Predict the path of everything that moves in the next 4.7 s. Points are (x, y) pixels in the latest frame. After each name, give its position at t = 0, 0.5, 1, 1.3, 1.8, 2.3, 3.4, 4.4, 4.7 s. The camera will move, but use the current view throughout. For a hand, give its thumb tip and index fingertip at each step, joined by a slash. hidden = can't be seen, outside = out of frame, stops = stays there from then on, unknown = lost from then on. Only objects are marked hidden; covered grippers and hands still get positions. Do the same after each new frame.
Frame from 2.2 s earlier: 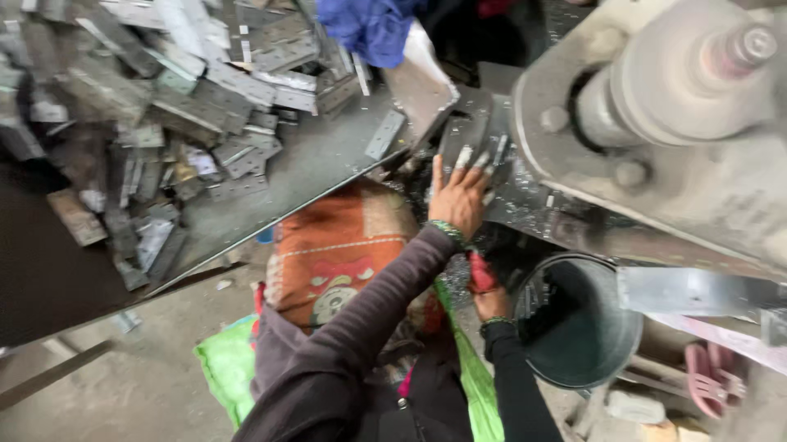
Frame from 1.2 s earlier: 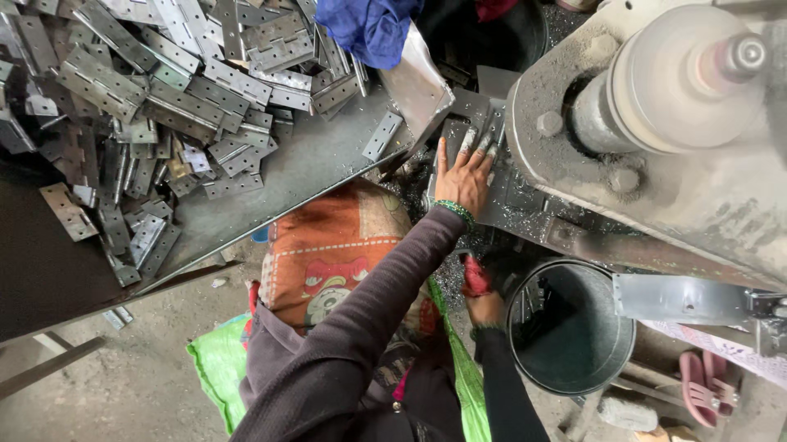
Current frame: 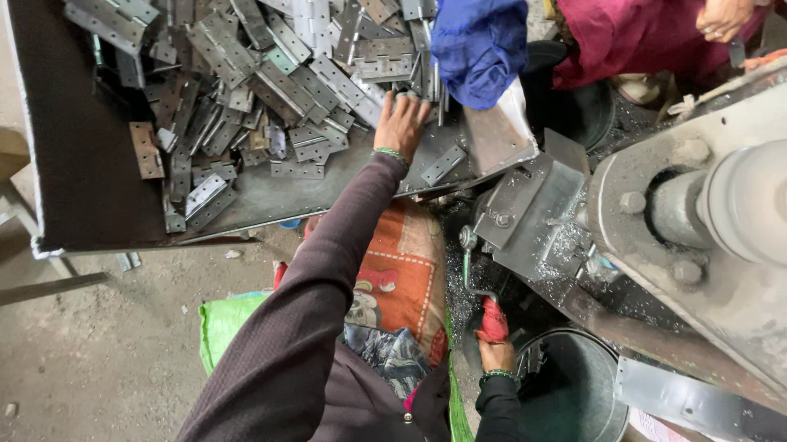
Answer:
red cloth-wrapped lever handle: (493, 320) (489, 317) (483, 314) (485, 315) (485, 319) (495, 320) (489, 322) (477, 322) (480, 326)
steel hinge: hidden (370, 120) (438, 180) (423, 175) (516, 246) (523, 228) (532, 208) (533, 206) (530, 200)
left hand: (419, 118)/(431, 89) (391, 153)/(399, 135) (440, 182)/(438, 170) (431, 169)/(423, 162) (506, 287)/(522, 274) (505, 255)/(518, 228) (520, 237)/(527, 212) (511, 238)/(524, 216) (520, 226)/(529, 204)
right hand: (476, 328)/(487, 319) (470, 323)/(482, 307) (470, 318)/(479, 311) (468, 320)/(477, 308) (471, 323)/(483, 322) (462, 335)/(471, 331) (462, 332)/(470, 332) (466, 330)/(476, 319) (463, 330)/(471, 329)

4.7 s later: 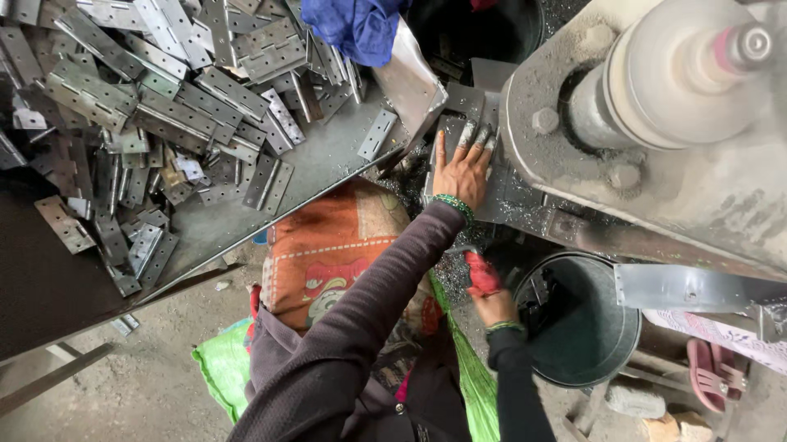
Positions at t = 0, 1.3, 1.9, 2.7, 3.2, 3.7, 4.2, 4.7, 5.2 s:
red cloth-wrapped lever handle: (482, 274) (487, 271) (480, 271) (481, 270) (477, 269) (476, 267) (476, 270) (494, 264) (497, 258)
steel hinge: (487, 138) (492, 183) (486, 166) (483, 165) (487, 154) (486, 150) (483, 141) (500, 95) hidden
left hand: (486, 167)/(489, 142) (491, 230)/(495, 202) (478, 194)/(479, 173) (475, 205)/(479, 173) (479, 195)/(481, 165) (482, 177)/(482, 151) (480, 175)/(483, 153) (505, 164)/(503, 126) (290, 186)/(252, 171)
right hand: (467, 284)/(475, 279) (472, 284)/(481, 275) (475, 281)/(482, 272) (462, 279)/(470, 264) (468, 277)/(480, 266) (464, 279)/(474, 277) (468, 277)/(478, 279) (473, 279)/(477, 277) (483, 275)/(490, 277)

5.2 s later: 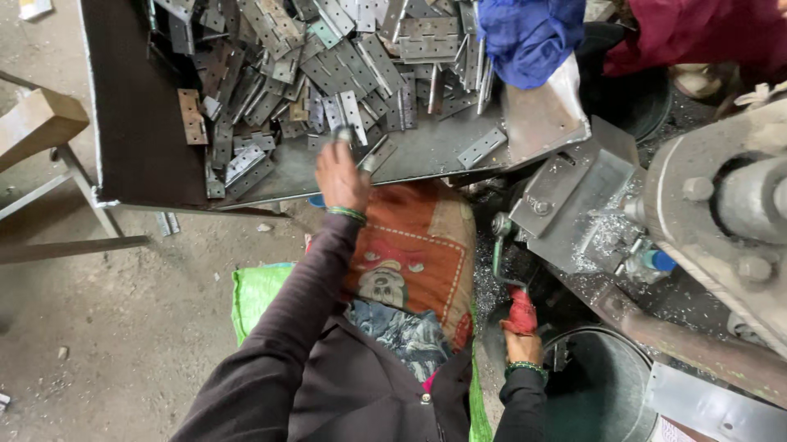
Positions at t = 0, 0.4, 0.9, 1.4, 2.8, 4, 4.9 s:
red cloth-wrapped lever handle: (521, 311) (522, 311) (510, 312) (511, 318) (510, 318) (497, 314) (508, 308)
dark steel hinge: (375, 153) (379, 153) (527, 217) (559, 231) (575, 209) (577, 197) (561, 263)
left hand: (370, 162)/(346, 136) (376, 167)/(338, 142) (498, 230)/(497, 212) (545, 272)/(551, 229) (539, 244)/(555, 218) (554, 214)/(567, 197) (537, 264)/(559, 259)
right hand: (502, 320)/(506, 325) (500, 319)/(507, 328) (492, 315)/(507, 296) (486, 324)/(500, 324) (484, 320)/(497, 321) (486, 317)/(500, 313) (488, 316)/(502, 317)

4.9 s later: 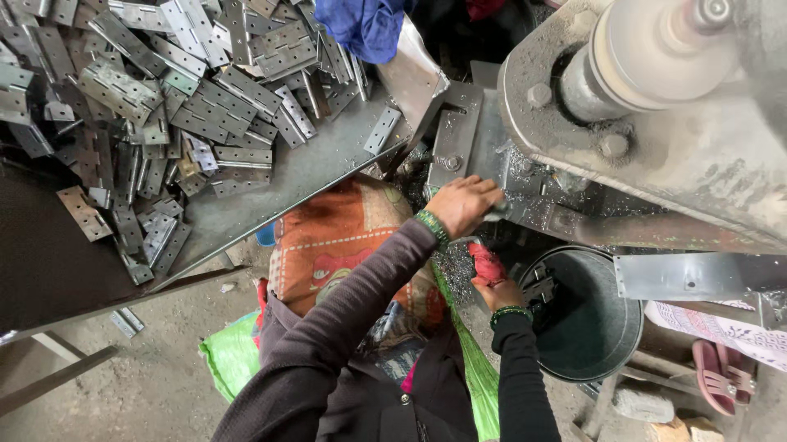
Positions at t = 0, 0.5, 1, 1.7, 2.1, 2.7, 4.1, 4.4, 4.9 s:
dark steel hinge: (496, 204) (487, 179) (484, 164) (488, 164) (486, 163) (487, 151) (495, 130) hidden hidden
left hand: (485, 213)/(501, 200) (483, 220)/(482, 178) (493, 195)/(481, 162) (476, 204)/(481, 168) (470, 207)/(477, 178) (485, 189)/(485, 163) (484, 181)/(486, 162) (501, 178)/(498, 151) (294, 170)/(273, 128)
right hand: (470, 278)/(484, 273) (472, 283)/(483, 277) (478, 278)/(484, 265) (469, 279)/(475, 267) (475, 279)/(481, 256) (473, 278)/(481, 272) (472, 277)/(482, 258) (477, 274)/(484, 254) (480, 271)/(488, 250)

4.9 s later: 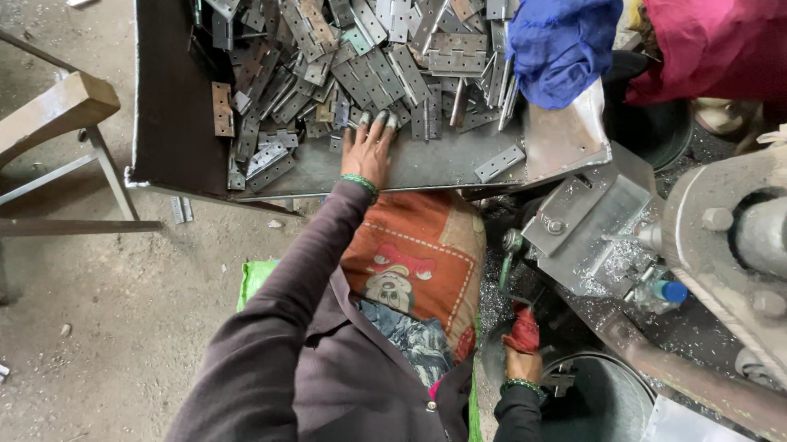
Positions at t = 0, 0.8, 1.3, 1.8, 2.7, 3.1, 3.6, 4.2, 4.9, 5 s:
red cloth-wrapped lever handle: (524, 330) (515, 328) (518, 330) (510, 331) (518, 334) (506, 331) (504, 328) (503, 329) (504, 335) (507, 337)
shiny steel hinge: (366, 126) (365, 130) (344, 151) (376, 162) (574, 241) (577, 241) (573, 239) (587, 230) (590, 216) (590, 215)
left hand: (392, 155)/(396, 110) (347, 141)/(361, 111) (335, 143)/(335, 119) (379, 165)/(376, 145) (546, 273)/(563, 240) (541, 276)/(563, 242) (543, 271)/(553, 249) (554, 257)/(567, 233) (564, 247)/(576, 222) (567, 243)/(579, 221)
right hand: (500, 331)/(517, 316) (499, 329)/(513, 329) (496, 332)/(509, 332) (494, 332)/(505, 335) (488, 339)/(495, 341) (496, 334)/(511, 330) (488, 328)/(499, 319) (486, 330)/(499, 327) (484, 335)/(496, 332) (477, 339)/(485, 347)

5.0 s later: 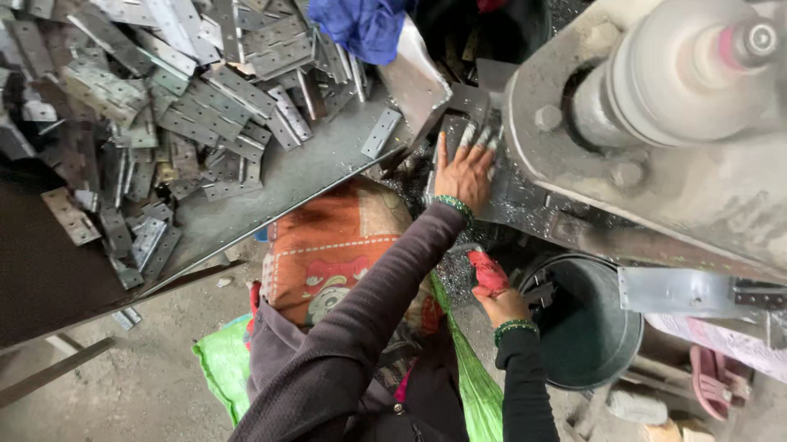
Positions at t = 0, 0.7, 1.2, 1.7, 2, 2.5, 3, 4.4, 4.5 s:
red cloth-wrapped lever handle: (488, 273) (486, 270) (485, 263) (491, 268) (479, 270) (482, 272) (488, 271) (497, 260) (499, 259)
shiny steel hinge: (491, 139) (490, 166) (500, 194) (489, 179) (490, 169) (492, 156) (492, 149) hidden hidden
left hand: (491, 169)/(492, 144) (491, 215)/(482, 174) (492, 208)/(498, 188) (475, 213)/(484, 173) (479, 200)/(484, 167) (479, 189)/(487, 155) (482, 187)/(487, 156) (485, 193)/(491, 164) (443, 189)/(454, 162)
right hand: (463, 289)/(474, 292) (468, 283)/(481, 279) (469, 279)/(479, 274) (471, 288)/(478, 287) (471, 279)/(481, 262) (465, 279)/(478, 275) (464, 286)/(477, 287) (477, 269)/(485, 251) (479, 267)/(486, 250)

